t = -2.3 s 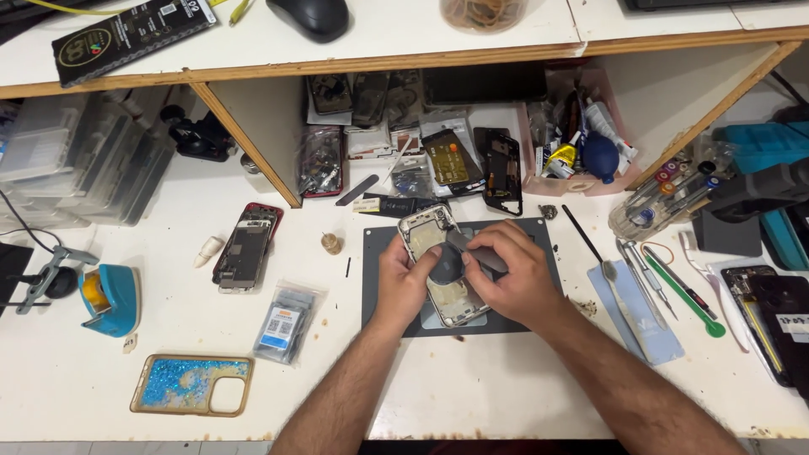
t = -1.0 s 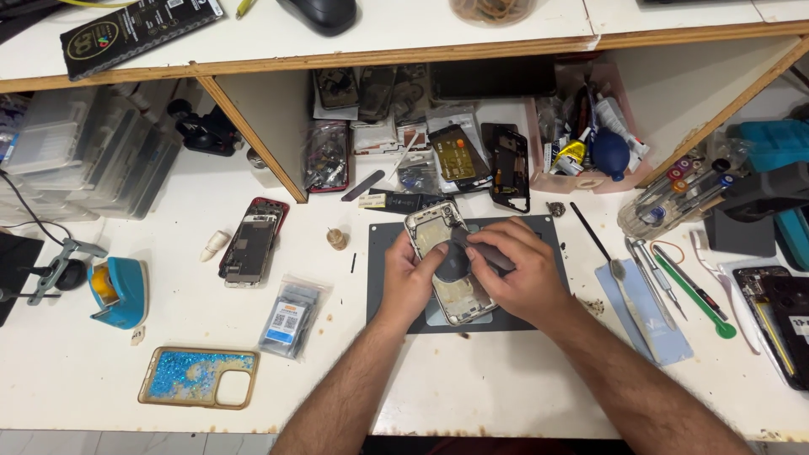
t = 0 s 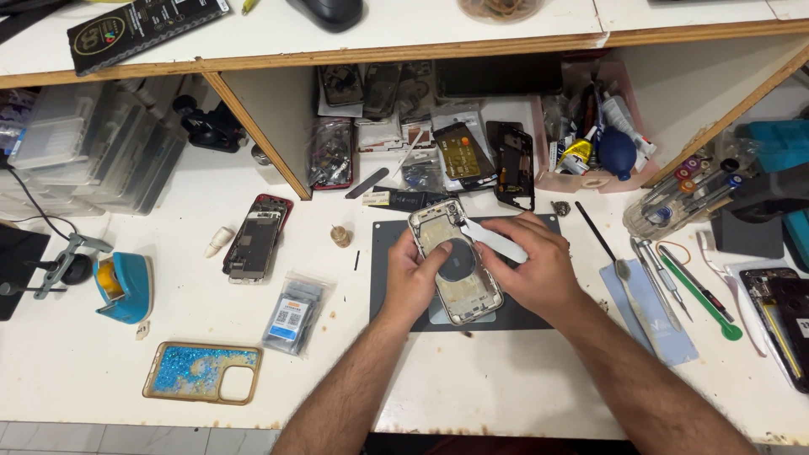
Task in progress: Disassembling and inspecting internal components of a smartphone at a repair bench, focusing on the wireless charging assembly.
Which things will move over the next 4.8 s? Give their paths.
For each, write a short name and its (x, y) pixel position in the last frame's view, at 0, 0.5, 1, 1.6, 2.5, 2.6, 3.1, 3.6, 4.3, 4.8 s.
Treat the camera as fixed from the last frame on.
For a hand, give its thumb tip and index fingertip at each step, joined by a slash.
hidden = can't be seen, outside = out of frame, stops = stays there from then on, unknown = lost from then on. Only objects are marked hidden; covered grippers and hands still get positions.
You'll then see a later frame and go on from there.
white phone housing with charging coil: (456, 260) (456, 260) (454, 261) (451, 271) (458, 275) (458, 276) (459, 276) (459, 276) (451, 275) (413, 276)
flat metal pry tool: (496, 241) (494, 238) (492, 238) (507, 219) (505, 221) (504, 222) (505, 222) (505, 222) (502, 229) (509, 220)
left hand: (449, 240)/(445, 230) (449, 242)/(445, 232) (449, 243)/(440, 223) (470, 249)/(433, 216) (462, 247)/(444, 216) (462, 246)/(445, 215) (459, 248)/(445, 215) (466, 254)/(451, 219) (460, 239)/(441, 212) (411, 234)/(449, 239)
right hand: (482, 240)/(483, 224) (482, 239)/(481, 224) (485, 241)/(484, 224) (500, 231)/(488, 220) (483, 245)/(486, 225) (484, 244)/(487, 225) (485, 241)/(485, 224) (486, 238)/(489, 230) (489, 246)/(481, 231) (503, 240)/(487, 229)

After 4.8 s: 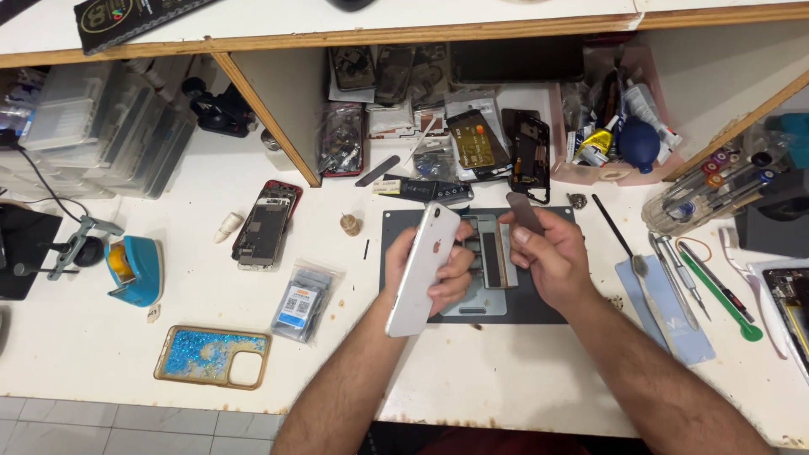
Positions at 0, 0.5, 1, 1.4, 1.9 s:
white phone housing with charging coil: (423, 269) (427, 271) (466, 265) (481, 259) (490, 247)
left hand: (423, 226)/(462, 232) (427, 230)/(460, 237) (447, 226)/(450, 209) (438, 241)/(455, 208) (450, 225)/(473, 219)

